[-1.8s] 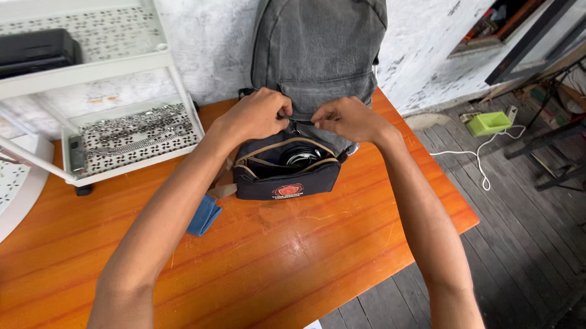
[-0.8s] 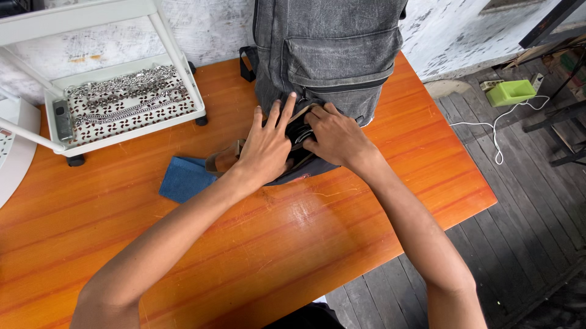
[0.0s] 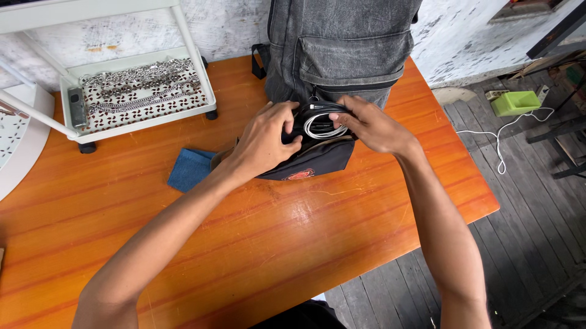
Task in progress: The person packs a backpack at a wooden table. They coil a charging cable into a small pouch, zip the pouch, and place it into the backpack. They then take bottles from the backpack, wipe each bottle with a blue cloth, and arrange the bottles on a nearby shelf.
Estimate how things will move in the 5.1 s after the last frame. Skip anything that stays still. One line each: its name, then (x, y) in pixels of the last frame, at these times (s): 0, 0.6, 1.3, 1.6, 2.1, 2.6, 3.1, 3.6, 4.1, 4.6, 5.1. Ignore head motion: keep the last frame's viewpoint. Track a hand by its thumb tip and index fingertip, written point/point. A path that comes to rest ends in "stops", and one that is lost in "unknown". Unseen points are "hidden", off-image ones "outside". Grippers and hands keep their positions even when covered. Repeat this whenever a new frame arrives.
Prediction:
black zip pouch with red logo: (302, 155) (301, 150) (302, 140) stops
coiled black and white cables: (323, 122) (326, 77) (135, 19) (108, 86) (63, 164) (110, 163) (113, 170) (51, 163) (2, 130) (32, 128) (33, 130)
left hand: (299, 139)/(285, 128) (274, 126)/(260, 88) (217, 120)/(229, 106) (109, 125)/(113, 96) outside (74, 155)/(80, 116) (98, 160)/(86, 123) (10, 145)/(35, 165) (9, 126)/(17, 127) (22, 116)/(31, 109) (45, 127)/(47, 111)
right hand: (332, 116)/(336, 117) (348, 57)/(355, 79) outside/(193, 1) (124, 44)/(155, 76) (61, 143)/(96, 153) (110, 138)/(128, 148) (106, 163)/(109, 168) (55, 168)/(57, 168) (38, 165)/(15, 142) (67, 145)/(50, 133) (73, 161)/(43, 145)

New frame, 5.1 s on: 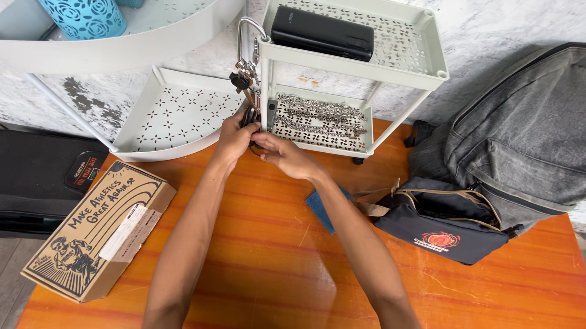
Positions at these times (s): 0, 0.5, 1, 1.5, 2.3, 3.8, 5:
coiled black and white cables: (251, 123) (250, 145) (301, 154) (404, 141) (385, 178) (248, 108) (257, 109)
left hand: (255, 124)/(259, 112) (245, 141)/(251, 139) (288, 138)/(297, 142) (352, 182)/(361, 206) (377, 155)/(381, 157) (253, 90)/(255, 89) (259, 90)/(260, 86)
right hand: (262, 156)/(251, 136) (260, 180)/(256, 136) (311, 175)/(310, 157) (431, 152)/(415, 144) (407, 176)/(408, 182) (248, 147)/(259, 120) (247, 130)/(257, 121)

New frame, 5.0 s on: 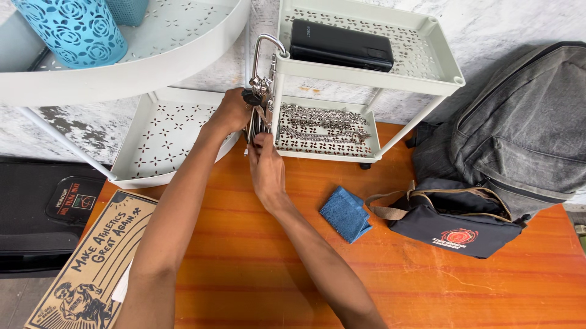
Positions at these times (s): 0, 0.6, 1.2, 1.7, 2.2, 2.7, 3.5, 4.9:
black zip pouch with red logo: (460, 219) (460, 219) (460, 219) (454, 238) (452, 238) (451, 237) (460, 242) (460, 242)
black power adapter with cord: hidden hidden hidden (455, 239) (453, 241) (449, 244) (483, 215) (242, 156)
left hand: (258, 105)/(259, 100) (231, 117)/(233, 103) (389, 189)/(381, 185) (420, 261)/(445, 201) (422, 263)/(425, 218) (434, 247)/(428, 214) (439, 203)/(442, 205) (228, 165)/(221, 149)
right hand: (251, 147)/(261, 137) (256, 159)/(255, 150) (421, 188)/(424, 179) (467, 264)/(467, 234) (471, 258)/(463, 232) (463, 265)/(453, 252) (519, 240)/(524, 228) (256, 182)/(251, 164)

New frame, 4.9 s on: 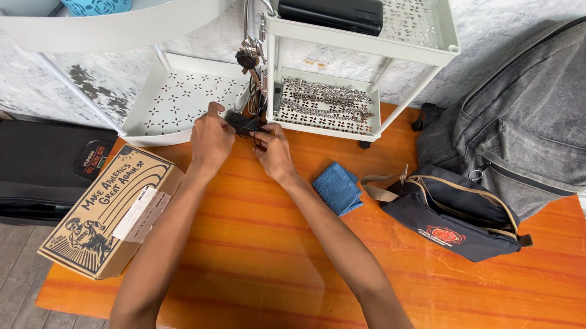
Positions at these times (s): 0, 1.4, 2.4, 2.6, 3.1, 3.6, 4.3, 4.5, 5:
black zip pouch with red logo: (453, 215) (443, 219) (435, 200) (452, 206) (471, 217) (471, 217) (471, 217) (471, 217) (459, 211)
small blue-lidded jar: hidden (426, 204) (466, 199) (490, 191) (427, 157) (318, 118) (296, 115) stops
left hand: (228, 129)/(222, 113) (400, 230)/(437, 190) (430, 173)/(412, 177) (451, 172)/(426, 179) (412, 155)/(413, 145) (307, 127)/(310, 101) (299, 132)/(296, 96) (336, 140)/(340, 111) (436, 207)/(443, 170)
right hand: (255, 149)/(252, 132) (446, 213)/(452, 209) (467, 212)/(472, 187) (487, 205)/(503, 173) (421, 173)/(444, 143) (317, 130)/(325, 104) (307, 129)/(309, 110) (350, 145)/(353, 131) (476, 243)/(496, 187)

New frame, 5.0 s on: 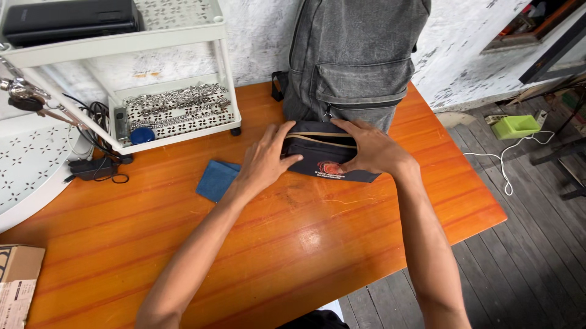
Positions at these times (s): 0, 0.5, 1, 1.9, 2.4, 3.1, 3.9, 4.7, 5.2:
black zip pouch with red logo: (330, 153) (284, 117) (269, 108) (295, 93) stops
gray denim backpack: (355, 57) (355, 57) (355, 57) (356, 63) (356, 63) (361, 63) (338, 59) (334, 66) (338, 72)
left hand: (301, 158)/(290, 125) (269, 137)/(260, 117) (273, 113)/(270, 102) (320, 99)/(326, 87) (327, 91)/(328, 88) (338, 104)/(342, 77) (371, 89)/(382, 74) (386, 90)/(370, 84) (392, 56)/(387, 55)
right hand: (339, 173)/(333, 121) (287, 114)/(295, 104) (284, 90)/(291, 86) (335, 109)/(334, 105) (407, 107)/(417, 100) (391, 103)/(395, 78) (372, 139)/(372, 131) (400, 92)/(400, 91) (417, 96)/(418, 98)

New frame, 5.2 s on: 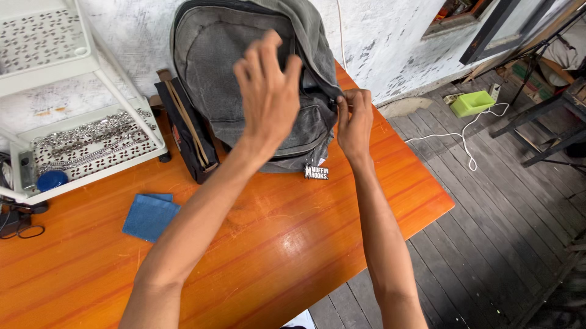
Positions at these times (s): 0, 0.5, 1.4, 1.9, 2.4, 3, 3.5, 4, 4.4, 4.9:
gray denim backpack: (256, 82) (269, 86) (273, 82) (279, 91) (270, 88) (275, 86) (303, 75) stops
black Gozeal box: hidden hidden (240, 98) (240, 98) (231, 96) (234, 92) (135, 153) (68, 207) (85, 204) (84, 194)
left hand: (295, 63)/(290, 62) (256, 54)/(252, 59) (234, 84)/(223, 57) (263, 177)/(256, 145) (238, 135)/(224, 107) (228, 133)/(210, 85) (169, 186)/(118, 119) (103, 234)/(58, 181) (113, 232)/(79, 180) (111, 211)/(68, 166)
right hand: (341, 97)/(343, 98) (269, 55)/(270, 37) (289, 176)/(301, 173) (282, 133)/(276, 130) (248, 100)/(266, 92) (235, 88)/(273, 81) (152, 159)/(173, 114) (114, 229)/(105, 165) (129, 226)/(121, 167) (135, 228)/(128, 172)

